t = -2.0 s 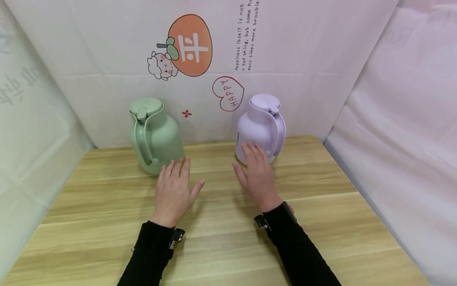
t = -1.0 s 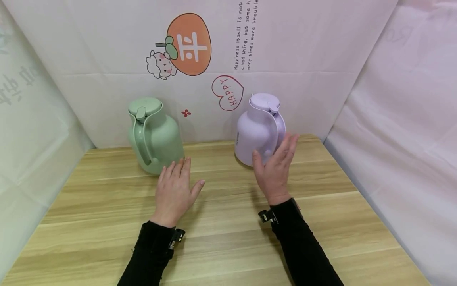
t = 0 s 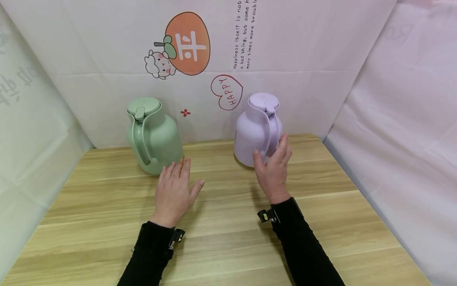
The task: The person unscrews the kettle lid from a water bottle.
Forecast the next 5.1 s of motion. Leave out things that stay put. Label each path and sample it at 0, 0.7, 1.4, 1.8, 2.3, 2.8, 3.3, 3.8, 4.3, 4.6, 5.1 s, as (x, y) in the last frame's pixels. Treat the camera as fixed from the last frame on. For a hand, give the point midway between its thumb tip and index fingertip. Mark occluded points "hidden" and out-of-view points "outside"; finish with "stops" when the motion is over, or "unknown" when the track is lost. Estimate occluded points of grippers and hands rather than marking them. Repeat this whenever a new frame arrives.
purple kettle: (258, 133) (258, 135) (258, 137) (259, 138) (259, 141) (257, 144) (254, 146) (250, 148) (245, 150) stops
purple kettle lid: (264, 101) (264, 103) (265, 105) (265, 107) (264, 110) (262, 113) (259, 115) (253, 117) (248, 118) stops
right hand: (274, 143) (265, 142) (260, 143) (257, 147) (255, 151) (256, 154) (254, 155) (252, 157) (248, 159) (246, 160) (244, 160)

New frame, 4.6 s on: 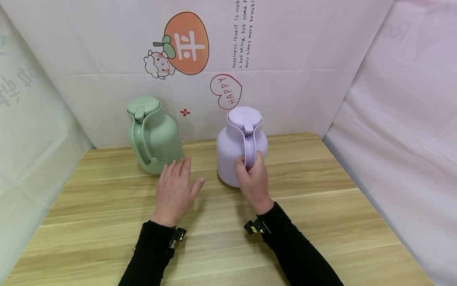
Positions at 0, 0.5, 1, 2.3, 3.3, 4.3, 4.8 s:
purple kettle: (242, 150) (242, 150) (242, 152) (241, 152) (237, 154) (228, 159) (228, 161)
purple kettle lid: (244, 118) (245, 118) (244, 119) (245, 119) (240, 122) (230, 127) (229, 128)
left hand: (200, 168) (201, 168) (204, 169) (212, 149) (221, 150) (211, 158) (211, 159)
right hand: (245, 159) (243, 159) (241, 161) (273, 140) (263, 142) (256, 146) (255, 147)

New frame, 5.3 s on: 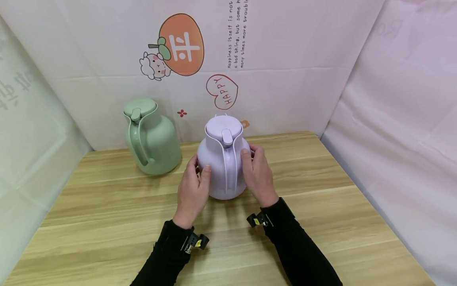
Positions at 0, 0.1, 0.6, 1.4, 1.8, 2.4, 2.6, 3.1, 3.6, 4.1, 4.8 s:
left hand: (207, 158) (207, 158) (207, 159) (202, 157) (196, 152) (202, 128) (212, 123) (237, 124) (241, 132) stops
right hand: (250, 146) (250, 146) (251, 146) (253, 144) (238, 155) (222, 163) (221, 165) (222, 165) (223, 166) (224, 166) (223, 162)

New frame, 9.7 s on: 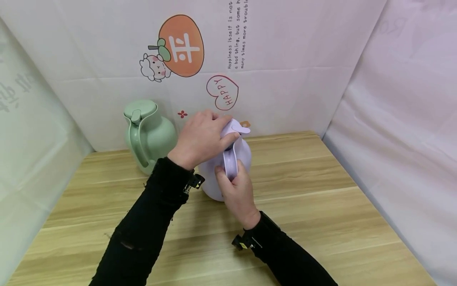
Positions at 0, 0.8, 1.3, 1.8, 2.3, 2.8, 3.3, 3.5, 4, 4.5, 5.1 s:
left hand: (238, 129) (236, 128) (236, 128) (231, 131) (225, 134) (235, 127) (235, 129) (236, 129) (237, 128) (238, 129) (234, 126)

